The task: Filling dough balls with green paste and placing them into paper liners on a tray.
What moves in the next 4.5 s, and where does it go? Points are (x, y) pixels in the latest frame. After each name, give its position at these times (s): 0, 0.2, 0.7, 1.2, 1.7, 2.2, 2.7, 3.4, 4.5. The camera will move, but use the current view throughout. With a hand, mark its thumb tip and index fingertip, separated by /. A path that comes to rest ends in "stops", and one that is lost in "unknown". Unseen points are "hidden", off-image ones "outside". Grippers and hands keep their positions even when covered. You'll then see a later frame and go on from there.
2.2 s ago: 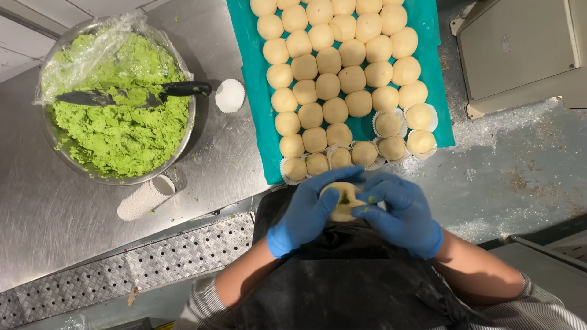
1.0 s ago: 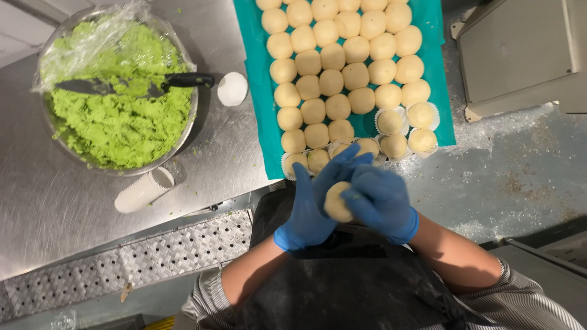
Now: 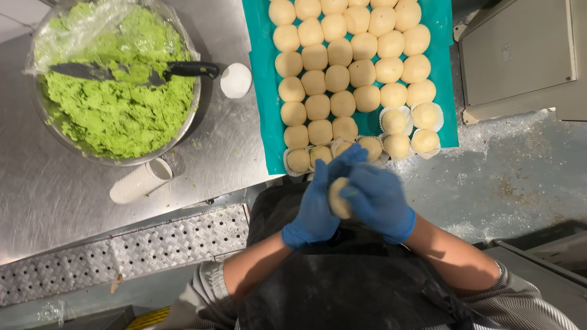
pale dough ball: (340, 197) (338, 204) (333, 209) (331, 212) (298, 200) (249, 145) hidden hidden (244, 164)
small stack of white paper liners: (236, 81) (236, 81) (236, 81) (236, 81) (236, 81) (236, 81) (219, 123) (208, 143) (208, 143)
white paper liner: hidden hidden hidden hidden hidden hidden hidden (239, 173) (257, 169)
left hand: (320, 164)/(360, 150) (341, 186)/(369, 170) (324, 181)/(366, 170) (328, 182)/(369, 173) (279, 168)/(316, 152) (180, 186)/(197, 173) (198, 171)/(213, 162) (222, 176)/(227, 167) (223, 152)/(252, 148)
right hand: (344, 193)/(354, 190) (335, 229)/(346, 204) (334, 236)/(342, 212) (338, 223)/(342, 215) (302, 200)/(313, 195) (238, 131)/(242, 115) (228, 141)/(230, 140) (235, 158)/(231, 145) (241, 175)/(251, 153)

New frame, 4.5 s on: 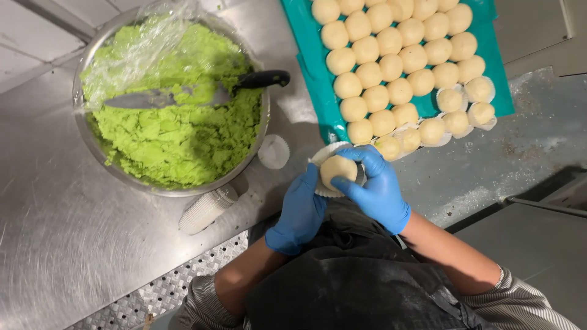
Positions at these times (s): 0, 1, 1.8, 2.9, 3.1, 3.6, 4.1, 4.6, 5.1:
pale dough ball: (338, 171) (493, 96) hidden (425, 128) (463, 110) stops
pale dough ball: (405, 115) (405, 115) (405, 115) (405, 115) (391, 103) (426, 100) (495, 127) (515, 135) (501, 142)
white paper liner: (323, 174) (348, 141) (284, 163) (301, 167) stops
white paper liner: (332, 167) (545, 82) hidden (446, 130) (459, 123) (495, 106) stops
left hand: (309, 163)/(332, 154) (342, 148)/(345, 131) (277, 168)/(275, 164) (331, 170)/(303, 165) (392, 144)/(376, 133) (420, 163)/(410, 137) (495, 139)/(488, 104) (469, 147)/(472, 127) (474, 155)/(473, 134)
right hand: (336, 183)/(344, 159) (463, 96)/(429, 99) (414, 132)/(407, 119) (398, 127)/(401, 112) (390, 131)/(391, 110) (429, 104)/(428, 90) (474, 135)/(458, 120) (505, 149)/(506, 99) (480, 152)/(470, 133)

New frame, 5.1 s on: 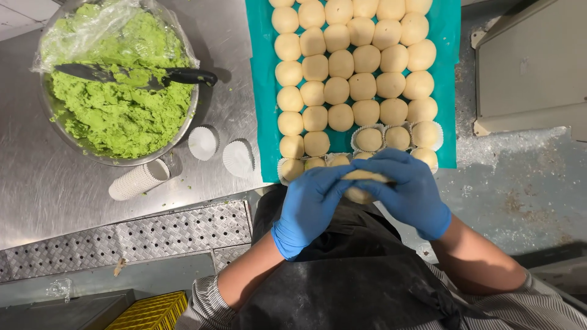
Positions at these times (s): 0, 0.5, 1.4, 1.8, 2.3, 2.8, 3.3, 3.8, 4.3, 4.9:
pale dough ball: (365, 176) (369, 184) (364, 194) (359, 186) (365, 182) (372, 183) (368, 188) (347, 188) (202, 192) (55, 193)
left hand: (346, 184)/(351, 163) (349, 188)/(347, 173) (349, 193)/(348, 180) (348, 191)/(346, 177) (356, 194)/(353, 172) (357, 194)/(351, 179) (353, 191)/(348, 183) (344, 192)/(340, 181) (284, 204)/(277, 173) (126, 189)/(146, 175)
right hand: (366, 183)/(359, 163) (370, 183)/(369, 167) (355, 212)/(359, 163) (359, 200)/(360, 167) (372, 188)/(371, 171) (370, 192)/(368, 173) (362, 204)/(365, 169) (357, 196)/(355, 178) (297, 194)/(293, 184) (180, 135)/(166, 120)

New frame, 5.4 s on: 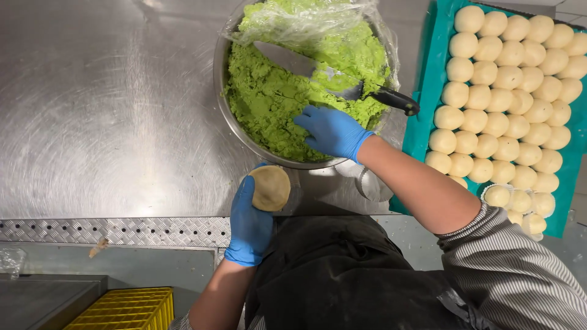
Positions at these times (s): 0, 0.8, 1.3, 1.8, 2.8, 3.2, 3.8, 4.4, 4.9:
pale dough ball: (269, 188) (266, 184) (292, 168) (281, 171) (277, 171) (289, 176) (283, 171) (299, 170) (331, 193)
left hand: (244, 180)/(264, 168) (240, 176)/(260, 164) (264, 153)/(292, 144) (289, 174)/(277, 152) (270, 167)/(278, 153) (288, 168)/(294, 151) (281, 169)/(281, 149) (299, 169)/(307, 149) (325, 187)/(333, 167)
right hand: (308, 142)/(295, 121) (322, 127)/(311, 109) (304, 176)/(295, 147) (317, 149)/(309, 116) (316, 161)/(308, 137) (296, 186)/(288, 157) (329, 162)/(321, 132) (309, 190)/(307, 166) (357, 208)/(350, 195)

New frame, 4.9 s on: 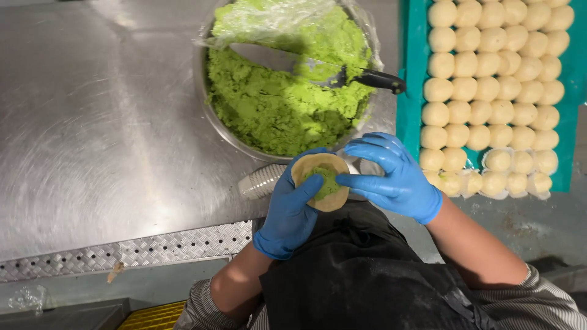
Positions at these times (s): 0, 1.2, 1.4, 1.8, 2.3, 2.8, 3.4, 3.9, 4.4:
pale dough ball: (322, 182) (502, 209) (497, 210) (499, 210) (526, 227) (522, 231) (516, 211) (518, 217) (536, 230)
left hand: (314, 177)/(320, 156) (522, 214)/(502, 176) (534, 214)/(519, 187) (528, 209)/(515, 188) (558, 227)/(537, 194) (542, 230)/(535, 213) (546, 205)/(535, 187) (534, 214)/(527, 198) (544, 231)/(542, 216)
right hand: (350, 192)/(340, 180) (520, 204)/(516, 199) (506, 203)/(503, 200) (512, 207)/(513, 195) (532, 226)/(536, 218) (531, 238)/(523, 203) (523, 213)/(528, 204) (527, 217)/(534, 213) (541, 249)/(543, 226)

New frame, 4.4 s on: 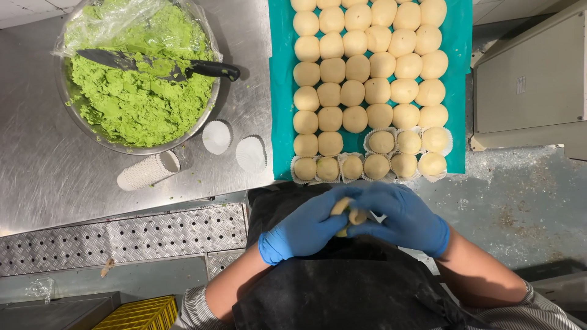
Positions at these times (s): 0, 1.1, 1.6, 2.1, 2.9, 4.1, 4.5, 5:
pale dough ball: (349, 215) (345, 211) (346, 211) (345, 199) (345, 221) (341, 225) (342, 212) (336, 209)
left hand: (348, 215)/(364, 200) (346, 212)/(359, 187) (347, 209)/(362, 192) (344, 203)/(359, 181) (343, 204)/(366, 177) (316, 170)/(382, 176) (307, 168)/(373, 169) (341, 193)/(366, 171)
right hand: (353, 235)/(355, 211) (356, 211)/(357, 200) (358, 233)/(358, 217) (357, 203)/(361, 193) (348, 240)/(357, 222) (342, 256)/(358, 231) (337, 249)/(349, 221) (337, 234)/(347, 211)

